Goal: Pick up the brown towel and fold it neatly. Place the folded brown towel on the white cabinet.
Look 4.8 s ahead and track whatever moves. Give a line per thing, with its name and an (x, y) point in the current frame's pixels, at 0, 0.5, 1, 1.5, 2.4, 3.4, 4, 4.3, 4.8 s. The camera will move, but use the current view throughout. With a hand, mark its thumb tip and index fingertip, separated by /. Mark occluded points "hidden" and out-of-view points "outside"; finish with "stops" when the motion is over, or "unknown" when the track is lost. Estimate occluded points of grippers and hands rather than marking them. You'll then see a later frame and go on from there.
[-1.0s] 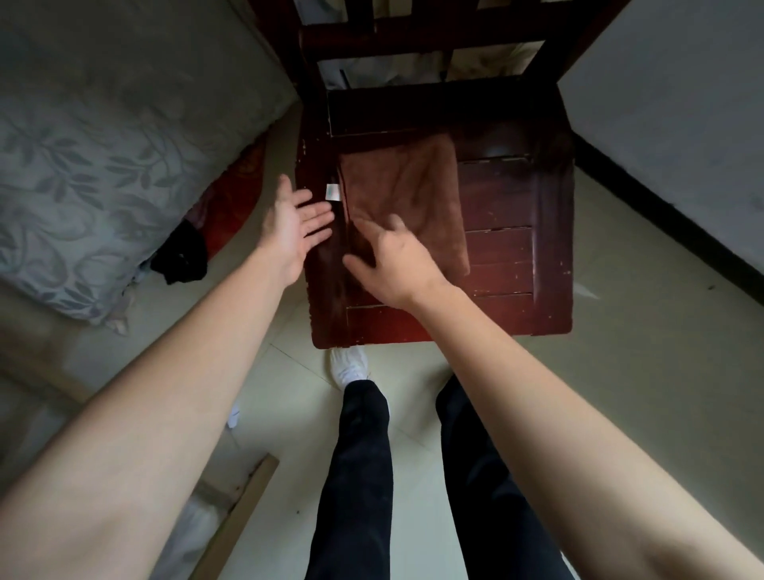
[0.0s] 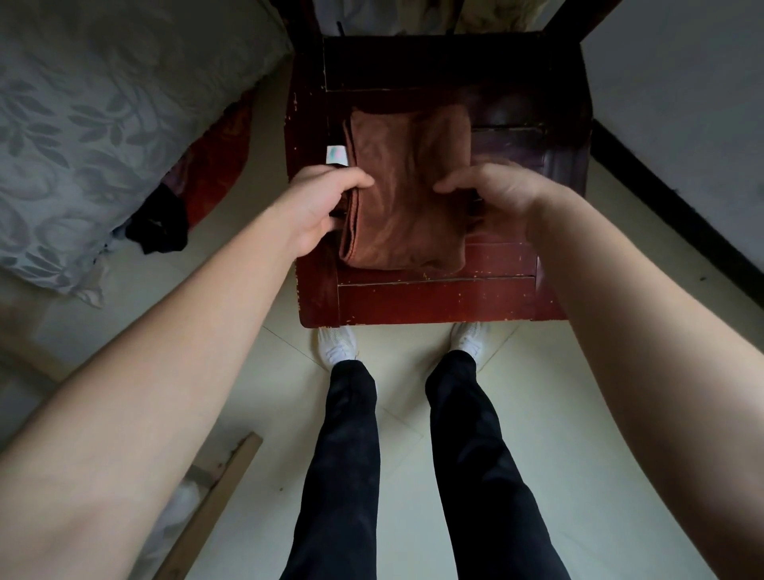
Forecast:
folded brown towel: (406, 189) (409, 168) hidden hidden hidden outside outside outside outside
left hand: (372, 187)/(374, 181) (306, 164)/(315, 99) unknown
right hand: (435, 192)/(433, 182) (506, 187)/(476, 81) unknown

